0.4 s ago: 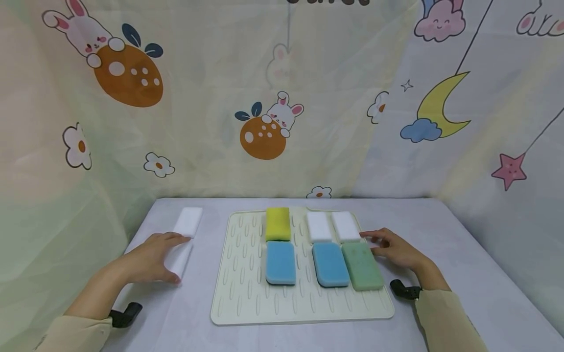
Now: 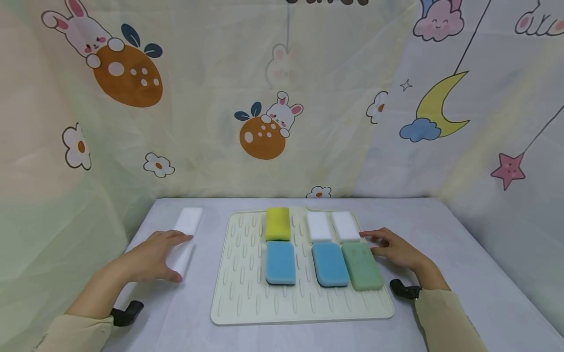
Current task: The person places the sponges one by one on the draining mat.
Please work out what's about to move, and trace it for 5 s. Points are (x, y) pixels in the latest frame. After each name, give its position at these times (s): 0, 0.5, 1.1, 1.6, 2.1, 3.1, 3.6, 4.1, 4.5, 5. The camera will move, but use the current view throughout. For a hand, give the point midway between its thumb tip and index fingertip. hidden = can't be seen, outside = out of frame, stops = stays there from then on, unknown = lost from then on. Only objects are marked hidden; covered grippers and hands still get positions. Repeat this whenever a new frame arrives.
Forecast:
white rectangular sponge: (179, 258) (182, 256) (188, 255) (194, 253) (200, 250) (212, 249) (221, 250) (229, 251) (235, 253) (240, 256)
left hand: (188, 261) (192, 260) (200, 257) (205, 255) (211, 252) (223, 251) (232, 252) (240, 252) (246, 253) (252, 257)

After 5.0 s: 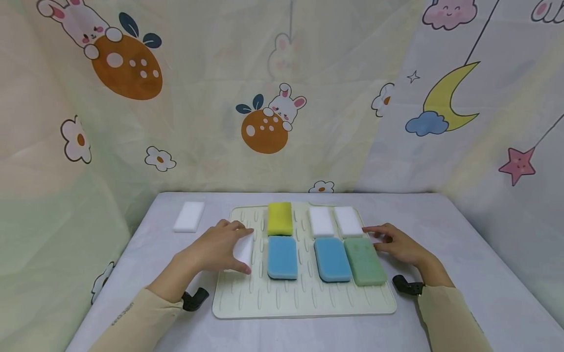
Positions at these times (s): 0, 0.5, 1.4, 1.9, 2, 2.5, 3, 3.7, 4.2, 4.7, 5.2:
left hand: (253, 253) (256, 256) (257, 258) (257, 257) (257, 257) (257, 255) (247, 247) (233, 236) (225, 233) (215, 230) (206, 227)

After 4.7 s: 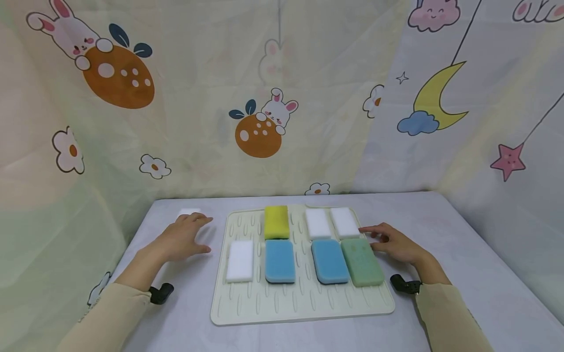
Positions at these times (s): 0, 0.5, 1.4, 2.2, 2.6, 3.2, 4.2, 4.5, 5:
left hand: (212, 235) (202, 233) (194, 227) (196, 225) stops

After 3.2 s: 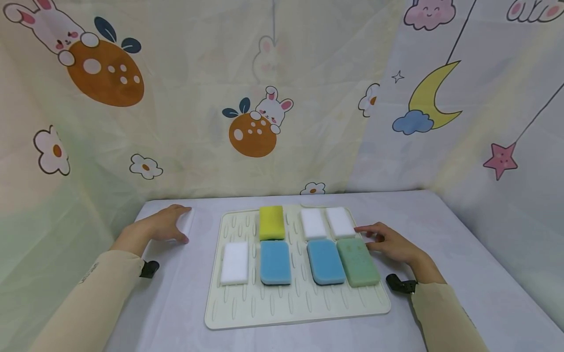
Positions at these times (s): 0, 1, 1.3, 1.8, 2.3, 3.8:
white rectangular sponge: (183, 223) (184, 224) (183, 223) (184, 223) (189, 224) (222, 223)
left hand: (189, 226) (189, 226) (189, 225) (192, 224) (197, 225) (230, 225)

